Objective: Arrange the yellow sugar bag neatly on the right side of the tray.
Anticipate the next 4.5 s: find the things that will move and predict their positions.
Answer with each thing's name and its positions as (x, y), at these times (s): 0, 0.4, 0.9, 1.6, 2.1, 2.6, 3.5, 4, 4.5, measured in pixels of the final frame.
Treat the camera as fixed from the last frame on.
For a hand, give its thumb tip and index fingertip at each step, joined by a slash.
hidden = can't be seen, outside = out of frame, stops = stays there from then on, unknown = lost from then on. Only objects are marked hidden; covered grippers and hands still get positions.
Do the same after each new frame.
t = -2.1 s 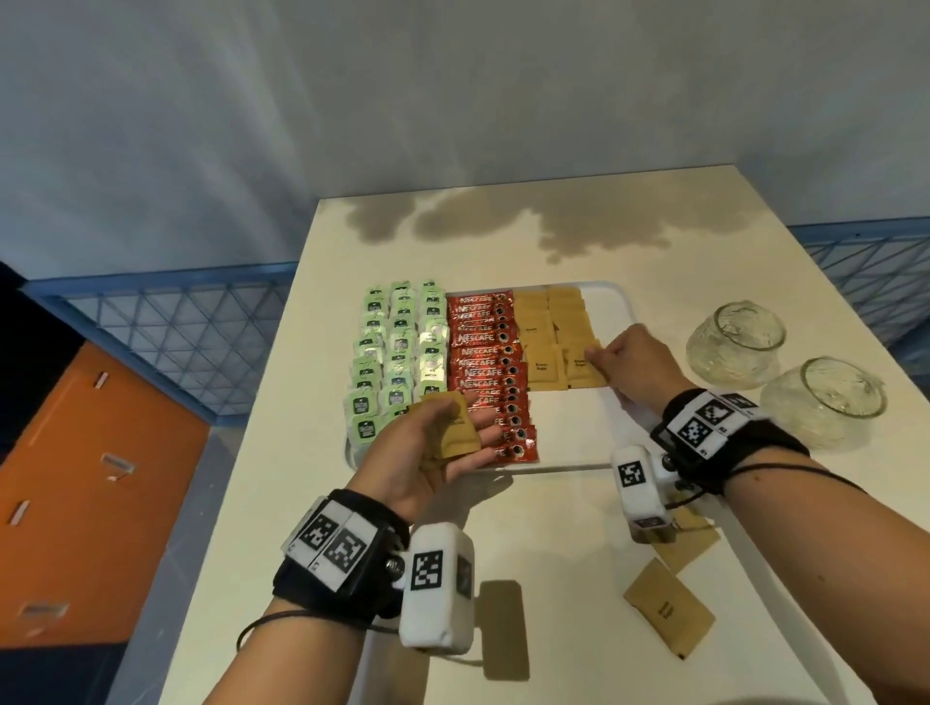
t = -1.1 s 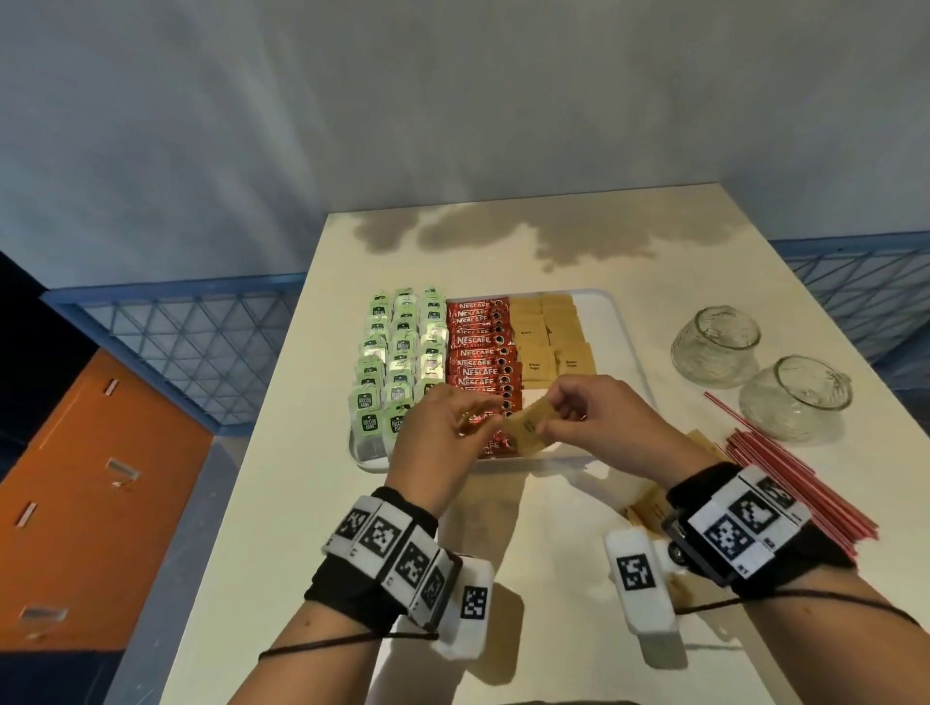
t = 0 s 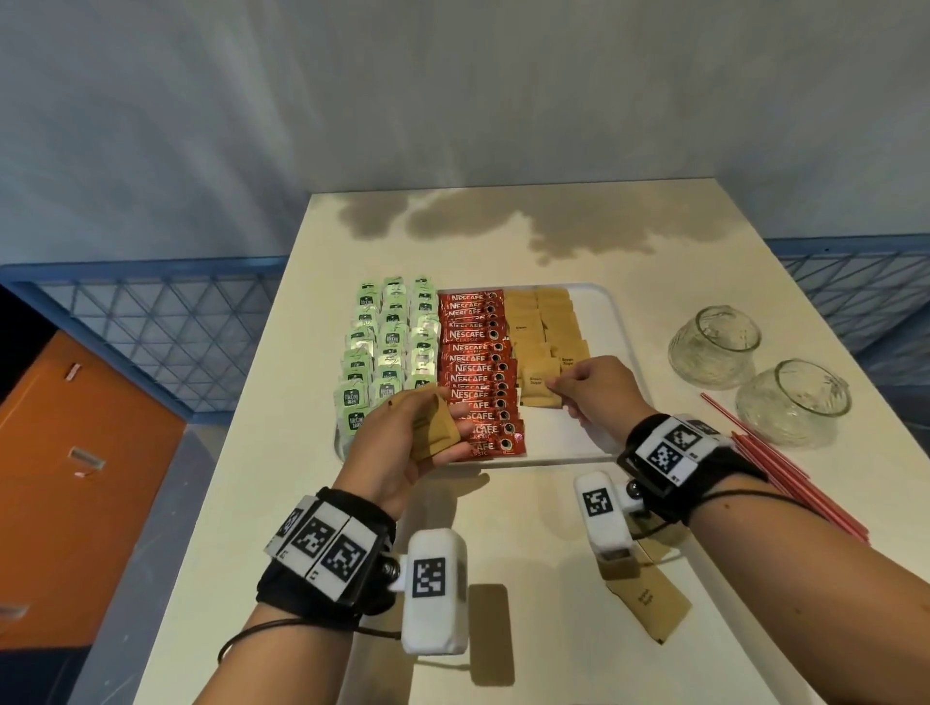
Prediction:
yellow sugar packet: (434, 429) (439, 421) (483, 412) (514, 412) (599, 382) (578, 381) (592, 391) stops
yellow sugar packet: (651, 600) (651, 600) (651, 600) (651, 600) (651, 600) (651, 600) (675, 611) (647, 592) (611, 579)
yellow sugar packet: (654, 539) (654, 539) (654, 539) (654, 539) (654, 539) (680, 549) (729, 568) (733, 567) (725, 564)
left hand: (429, 389)/(449, 392) (422, 380)/(458, 388) (494, 392)/(503, 386) (501, 414)/(499, 422) (492, 397)/(490, 396) (493, 388)/(492, 390) (674, 606)/(630, 539) (642, 611)/(616, 542) (605, 582)/(588, 525)
right hand: (545, 382)/(557, 399) (542, 376)/(564, 390) (491, 447)/(488, 421) (523, 395)/(521, 409) (610, 376)/(610, 383) (587, 375)/(597, 393) (663, 551)/(641, 500) (659, 556)/(653, 501) (660, 551)/(656, 499)

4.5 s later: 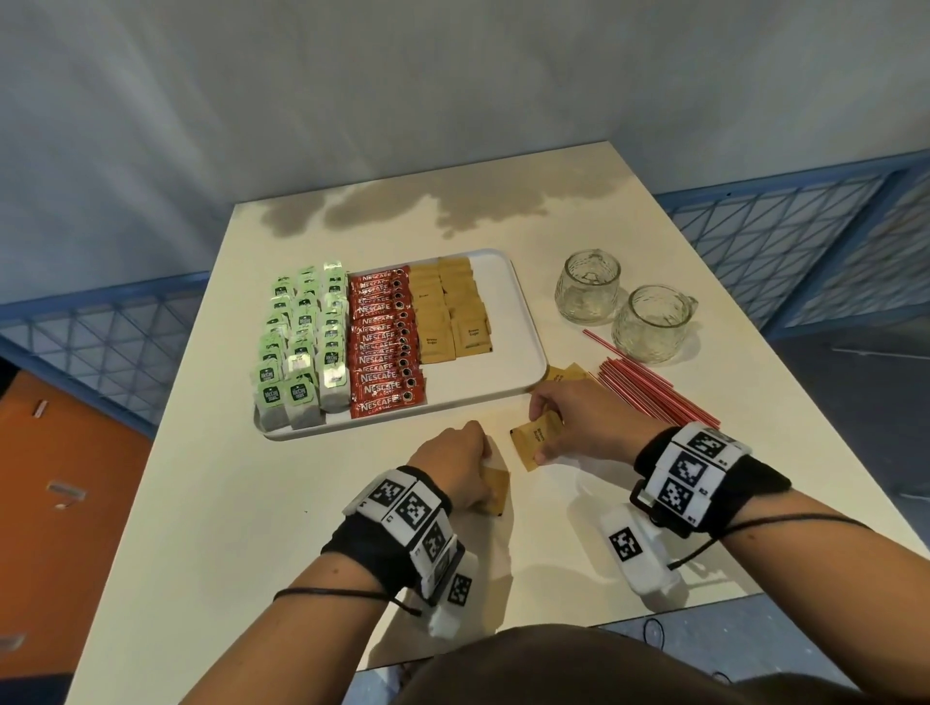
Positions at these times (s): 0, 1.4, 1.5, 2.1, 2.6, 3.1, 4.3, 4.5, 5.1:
yellow sugar packet: (493, 488) (459, 419) (461, 419) (460, 415) (475, 423) (461, 415) (329, 393) (320, 385) (306, 366)
yellow sugar packet: (557, 376) (556, 383) (556, 384) (537, 394) (489, 429) hidden hidden (344, 387) (364, 360)
yellow sugar packet: (575, 374) hidden hidden hidden hidden (570, 389) (453, 366) (441, 366) hidden
left hand: (494, 495)/(482, 452) (486, 412)/(500, 408) (485, 414)/(497, 412) (504, 403)/(502, 425) (500, 406)/(517, 423) (502, 422)/(499, 423) (357, 367)/(371, 373) (333, 369)/(360, 368) (362, 362)/(364, 353)
right hand: (537, 461)/(534, 419) (526, 411)/(535, 401) (555, 394)/(569, 371) (547, 385)/(547, 405) (523, 412)/(549, 415) (571, 417)/(586, 391) (462, 367)/(468, 379) (450, 368)/(459, 378) (392, 362)/(406, 363)

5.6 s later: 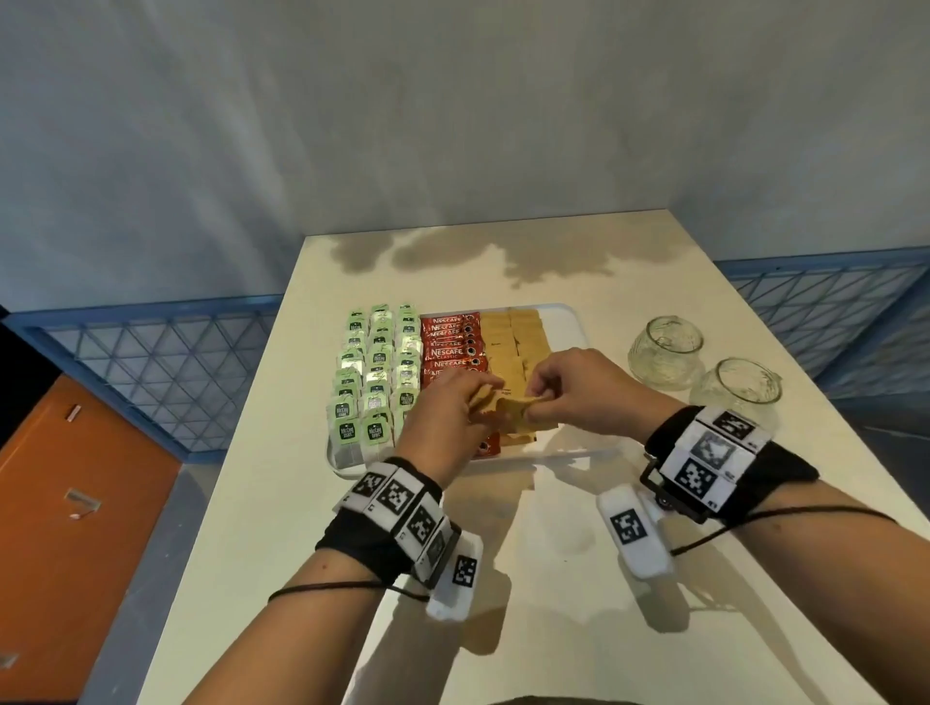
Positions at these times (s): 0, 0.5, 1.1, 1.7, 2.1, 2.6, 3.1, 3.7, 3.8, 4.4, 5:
yellow sugar packet: (460, 418) (505, 420) (507, 418) (513, 415) (510, 406) (450, 389) (437, 396) (422, 405) (429, 411) (454, 408) (532, 382)
yellow sugar packet: hidden hidden hidden hidden hidden (484, 384) (509, 416) (532, 409) (533, 430) (516, 433) (521, 435)
yellow sugar packet: (509, 408) (561, 387) (551, 415) (547, 409) (546, 409) hidden hidden hidden hidden hidden hidden
left hand: (501, 413)/(504, 381) (520, 428)/(523, 426) (523, 429)/(526, 428) (505, 414)/(501, 398) (502, 405)/(498, 388) (484, 387)/(493, 381) (515, 420)/(507, 403) (433, 386)/(450, 389) (436, 388)/(444, 389) (443, 382)/(450, 380) (533, 388)/(522, 389)
right hand: (526, 416)/(531, 408) (569, 376)/(565, 382) (550, 401)/(568, 386) (534, 418)/(552, 385) (536, 410)/(557, 377) (506, 382)/(508, 380) (511, 420)/(500, 425) (535, 395)/(542, 408) (534, 413)/(540, 424) (510, 397)/(522, 390) (530, 387)/(531, 387)

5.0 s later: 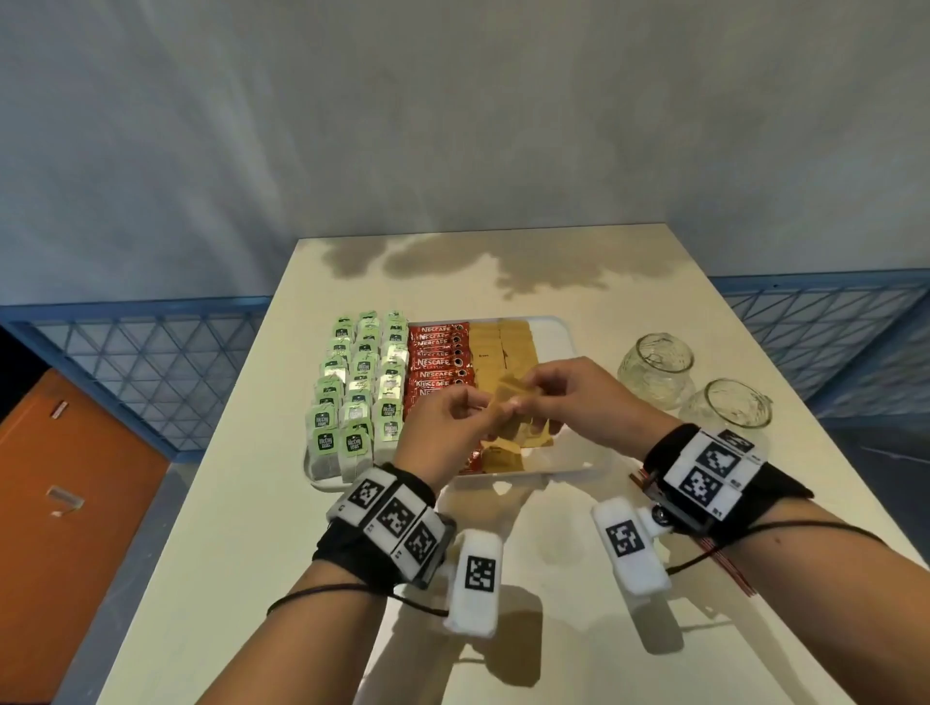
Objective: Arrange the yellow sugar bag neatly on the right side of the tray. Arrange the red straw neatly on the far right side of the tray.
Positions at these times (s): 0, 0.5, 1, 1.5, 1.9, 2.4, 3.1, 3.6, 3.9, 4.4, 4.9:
yellow sugar packet: (513, 400) (554, 443) (538, 447) stops
bunch of red straws: (712, 545) (712, 545) (712, 545) (731, 525) (738, 542) (649, 614) (465, 572) (460, 540) (457, 538) (428, 462) (445, 503)
left hand: (513, 406)/(503, 406) (501, 444)/(504, 423) (493, 438)/(497, 428) (594, 457)/(590, 452) (663, 536)/(625, 514) (657, 602)/(602, 517) (441, 600)/(445, 498) (448, 530)/(443, 511) (444, 511)/(448, 493) (443, 472)/(439, 472) (474, 474)/(482, 471)
right hand: (512, 404)/(514, 404) (555, 429)/(564, 440) (535, 440)/(555, 410) (676, 449)/(676, 446) (718, 507)/(710, 513) (642, 554)/(637, 577) (477, 572)/(474, 489) (471, 540)/(474, 526) (461, 529)/(452, 507) (486, 412)/(470, 422) (474, 399)/(448, 390)

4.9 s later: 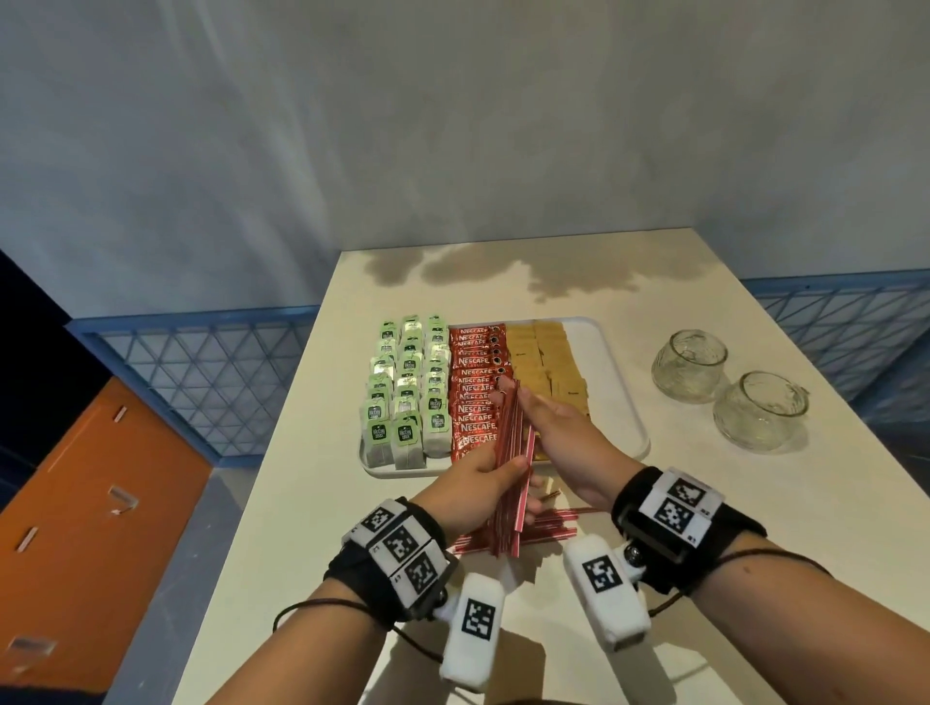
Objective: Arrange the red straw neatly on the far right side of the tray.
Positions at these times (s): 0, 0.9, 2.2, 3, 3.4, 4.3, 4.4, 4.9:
bunch of red straws: (510, 468) (466, 431) (461, 434) (512, 454) (516, 423) (504, 329) (502, 317) (455, 299)
left hand: (523, 456)/(530, 454) (476, 406)/(488, 417) (482, 409)/(484, 422) (518, 468)/(513, 430) (438, 407)/(455, 417) (535, 349)/(515, 362) (534, 341)/(514, 353) (484, 272)/(479, 284)
right hand: (522, 386)/(496, 380) (472, 508)/(465, 374) (465, 509)/(469, 369) (503, 414)/(517, 457) (554, 383)/(562, 428) (545, 215)/(510, 235) (525, 229)/(487, 243) (462, 369)/(461, 222)

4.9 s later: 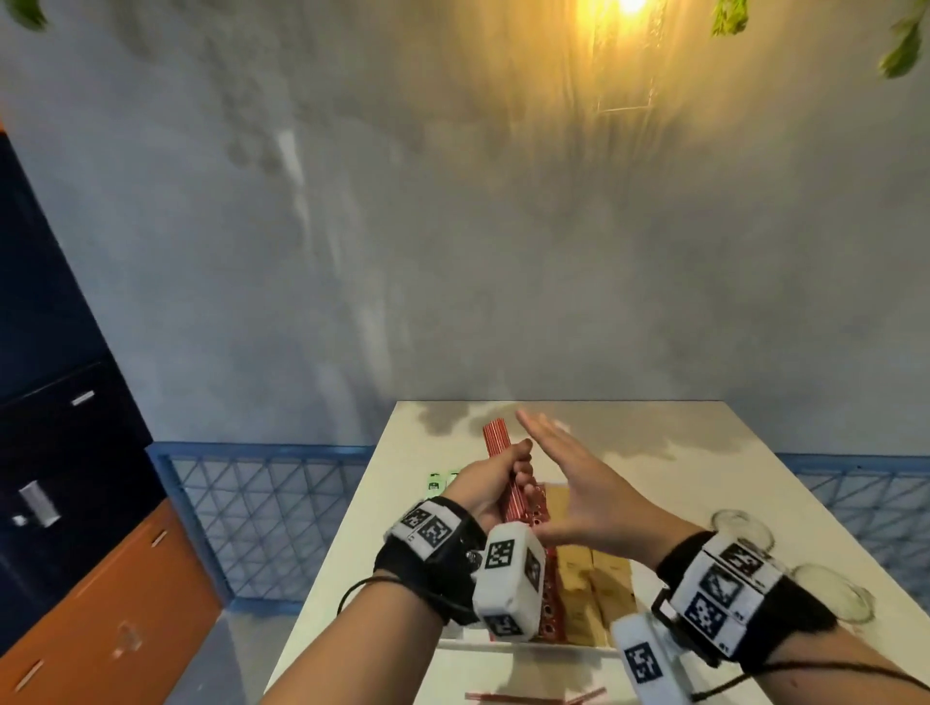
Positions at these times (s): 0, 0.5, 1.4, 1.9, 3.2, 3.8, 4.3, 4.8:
bunch of red straws: (507, 471) (517, 483) (580, 500) (638, 510) (637, 528) (639, 520) stops
left hand: (531, 447)/(527, 458) (547, 459)/(540, 475) (587, 538)/(604, 534) (644, 523)/(612, 479) (650, 571)/(626, 499) (642, 562)/(621, 491) (652, 561)/(624, 491) (645, 558)/(618, 493)
right hand: (511, 538)/(515, 409) (510, 542)/(518, 417) (566, 496)/(559, 494) (625, 485)/(641, 503) (636, 564)/(639, 501) (648, 553)/(647, 491) (658, 552)/(650, 498) (646, 552)/(649, 500)

